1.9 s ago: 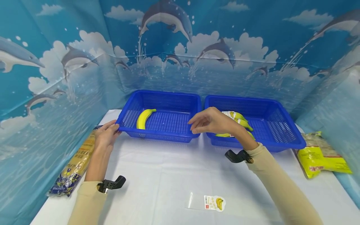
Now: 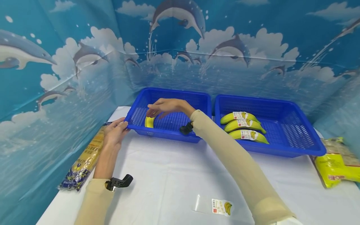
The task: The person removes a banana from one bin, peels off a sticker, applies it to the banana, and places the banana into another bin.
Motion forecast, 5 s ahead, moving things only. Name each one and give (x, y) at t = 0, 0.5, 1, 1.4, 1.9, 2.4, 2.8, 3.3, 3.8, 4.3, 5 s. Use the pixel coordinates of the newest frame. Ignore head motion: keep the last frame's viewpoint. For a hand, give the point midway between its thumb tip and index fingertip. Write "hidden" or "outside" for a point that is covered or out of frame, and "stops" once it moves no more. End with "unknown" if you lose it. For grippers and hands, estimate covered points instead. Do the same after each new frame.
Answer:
yellow banana: (150, 119) (149, 118) (152, 118) (173, 118) (173, 119) (173, 118) (173, 118) (173, 118) (172, 117) (172, 116) (168, 111)
right hand: (153, 112) (153, 117) (155, 121) (179, 113) (179, 113) (180, 117) (182, 118) (182, 118) (182, 117) (182, 115) (180, 110)

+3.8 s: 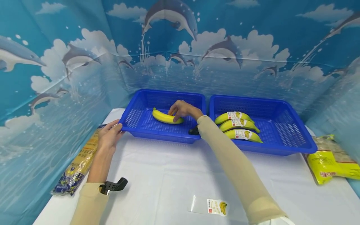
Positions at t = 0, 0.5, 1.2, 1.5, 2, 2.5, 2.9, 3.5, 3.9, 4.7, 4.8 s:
yellow banana: (167, 118) (166, 117) (162, 112) (163, 112) (166, 115) (172, 118) (177, 119) (186, 125) (193, 132) (196, 148) (195, 151)
right hand: (176, 118) (176, 116) (174, 112) (175, 110) (179, 113) (186, 117) (192, 117) (203, 124) (210, 131) (215, 147) (215, 149)

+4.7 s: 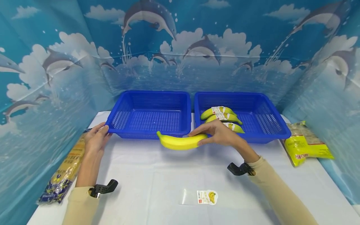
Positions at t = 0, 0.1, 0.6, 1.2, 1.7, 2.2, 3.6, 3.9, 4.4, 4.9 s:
yellow banana: (182, 143) (181, 146) (185, 152) (189, 163) (189, 168) stops
left hand: (113, 125) (112, 124) (113, 124) (112, 125) (112, 125) (113, 125) (107, 118) (122, 116) (159, 126) (195, 157)
right hand: (199, 141) (199, 143) (203, 150) (206, 160) (206, 165) stops

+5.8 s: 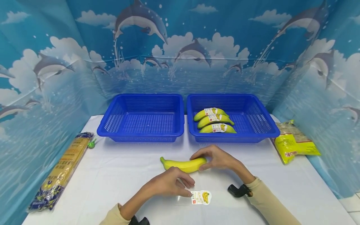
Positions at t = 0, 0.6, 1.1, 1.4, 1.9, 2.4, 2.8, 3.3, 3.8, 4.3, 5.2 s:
white sticker with banana picture: (201, 198) (201, 198) (200, 199) (200, 200) (201, 198) (203, 199) (202, 198) (202, 194) (201, 189) (202, 188) (199, 184)
clear plastic backing sheet: (210, 198) (210, 198) (210, 199) (210, 200) (211, 199) (214, 200) (213, 200) (212, 197) (211, 191) (211, 188) (208, 184)
left hand: (198, 191) (196, 194) (194, 194) (193, 196) (195, 194) (197, 194) (196, 192) (196, 188) (196, 183) (196, 182) (196, 180)
right hand: (200, 165) (200, 165) (200, 165) (200, 165) (200, 165) (201, 164) (201, 160) (202, 169) (201, 179) stops

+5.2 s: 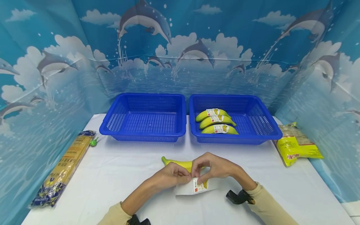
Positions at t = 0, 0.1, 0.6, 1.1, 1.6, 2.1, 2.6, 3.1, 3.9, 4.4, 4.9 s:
clear plastic backing sheet: (209, 184) (209, 184) (209, 184) (208, 184) (209, 185) (210, 188) (209, 190) (205, 197) (203, 195) stops
left hand: (197, 180) (197, 180) (198, 181) (197, 183) (196, 185) (195, 189) (191, 191) (189, 196) (192, 191) (195, 186) (194, 178)
right hand: (201, 181) (201, 181) (200, 182) (200, 183) (201, 183) (202, 183) (202, 179) (202, 178) (200, 177) (200, 176) (198, 174)

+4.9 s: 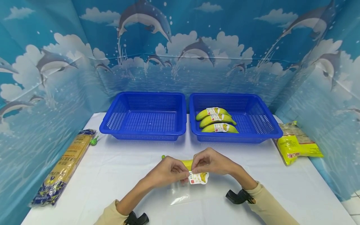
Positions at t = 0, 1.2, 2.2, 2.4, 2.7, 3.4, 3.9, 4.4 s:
white sticker with banana picture: (198, 178) (191, 169) (188, 166) stops
left hand: (194, 177) (187, 168) (182, 166) (182, 166) (182, 165) (186, 166) stops
right hand: (198, 173) (202, 165) (198, 160) (198, 160) (198, 160) (197, 163) (196, 166) (196, 167)

